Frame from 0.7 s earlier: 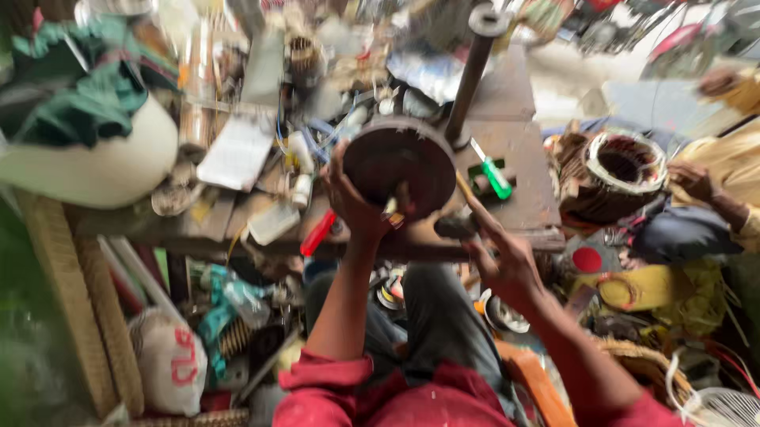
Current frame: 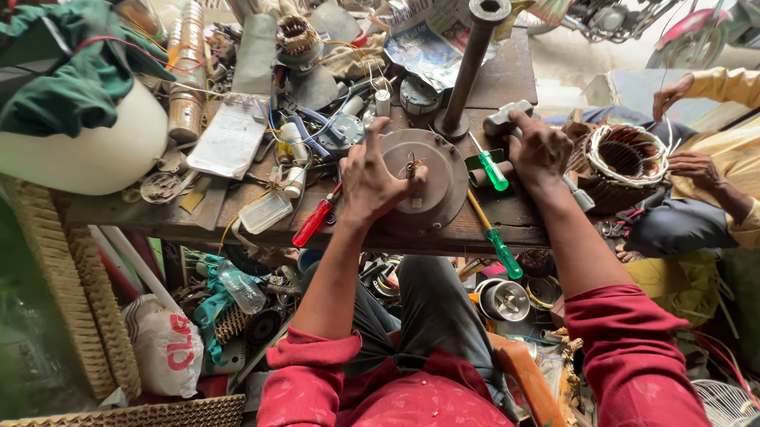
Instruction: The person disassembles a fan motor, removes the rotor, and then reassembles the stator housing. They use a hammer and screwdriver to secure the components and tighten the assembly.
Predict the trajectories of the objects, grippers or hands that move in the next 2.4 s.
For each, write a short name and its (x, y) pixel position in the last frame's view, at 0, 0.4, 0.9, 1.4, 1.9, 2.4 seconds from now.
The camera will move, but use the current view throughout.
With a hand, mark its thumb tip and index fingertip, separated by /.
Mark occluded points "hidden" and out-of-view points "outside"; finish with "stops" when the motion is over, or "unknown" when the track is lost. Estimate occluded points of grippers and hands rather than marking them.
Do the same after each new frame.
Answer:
round brown fan motor housing: (414, 183) (420, 184) (422, 183) (423, 183) (420, 178) (430, 168)
short green-handled screwdriver with silver shaft: (488, 164) (485, 167) (502, 142) (447, 232) (436, 225) hidden
left hand: (426, 171)/(385, 117) (432, 178)/(418, 122) (433, 175)/(414, 130) (434, 177)/(417, 134) (437, 176)/(414, 128) (431, 164)/(420, 124)
right hand: (508, 132)/(511, 114) (478, 155)/(489, 135) (501, 153)/(505, 121) (454, 244)/(449, 226) (445, 243)/(428, 225) (391, 221)/(397, 221)

